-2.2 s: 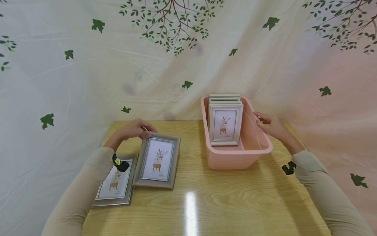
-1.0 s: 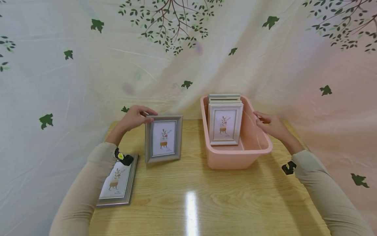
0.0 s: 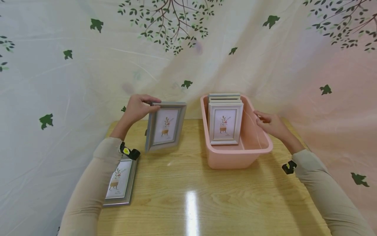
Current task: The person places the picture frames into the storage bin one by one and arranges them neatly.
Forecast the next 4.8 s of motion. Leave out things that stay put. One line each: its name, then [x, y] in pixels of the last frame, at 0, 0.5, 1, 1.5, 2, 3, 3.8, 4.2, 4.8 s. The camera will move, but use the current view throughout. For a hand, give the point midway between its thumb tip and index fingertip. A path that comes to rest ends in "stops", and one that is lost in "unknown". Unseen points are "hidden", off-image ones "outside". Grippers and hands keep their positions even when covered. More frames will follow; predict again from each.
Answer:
gray picture frame with plant print: [166, 127] [171, 115] [179, 100] [196, 92] [213, 97] [227, 102] [231, 111] [231, 118] [231, 128]
left hand: [161, 105] [164, 91] [166, 74] [181, 66] [201, 71] [217, 76] [224, 87] [223, 95] [224, 107]

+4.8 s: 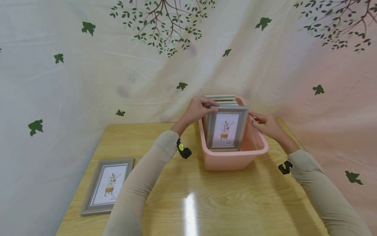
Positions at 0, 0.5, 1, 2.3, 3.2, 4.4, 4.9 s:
left hand: [219, 108] [218, 114] [217, 120] [213, 111] [211, 114] stops

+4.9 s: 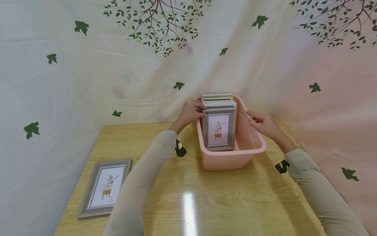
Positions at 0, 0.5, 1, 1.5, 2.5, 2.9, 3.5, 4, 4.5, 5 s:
left hand: [207, 112] [207, 112] [207, 111] [207, 110] [173, 119] [154, 131] [129, 144] [114, 152] [106, 161] [105, 164]

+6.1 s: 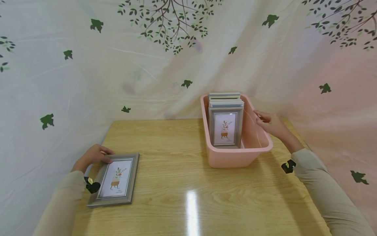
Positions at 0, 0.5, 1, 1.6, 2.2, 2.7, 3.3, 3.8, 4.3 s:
silver-gray picture frame with plant print: [116, 179] [118, 176] [121, 173] [127, 172] [141, 161] [148, 159] [150, 159] [153, 159] [158, 153]
left hand: [113, 158] [114, 157] [119, 153] [127, 151] [137, 140] [144, 136] [149, 134] [153, 134] [158, 129]

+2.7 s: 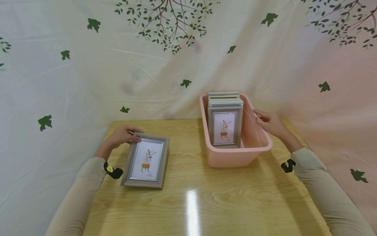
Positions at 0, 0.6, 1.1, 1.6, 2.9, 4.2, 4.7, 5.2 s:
silver-gray picture frame with plant print: [147, 160] [149, 160] [152, 161] [158, 154] [174, 125] [200, 101] [216, 100] [226, 104]
left hand: [143, 137] [148, 134] [152, 135] [157, 130] [165, 100] [186, 73] [202, 76] [216, 78]

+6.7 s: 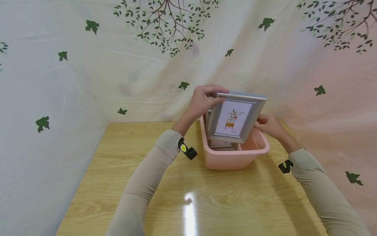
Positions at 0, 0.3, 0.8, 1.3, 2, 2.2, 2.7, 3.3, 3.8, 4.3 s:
silver-gray picture frame with plant print: [234, 118] [231, 120] [229, 120] [227, 126] [226, 130] [226, 132] [225, 135] stops
left hand: [226, 95] [222, 98] [219, 99] [218, 106] [219, 112] [218, 113] [218, 117] [218, 121] [217, 121] [214, 121]

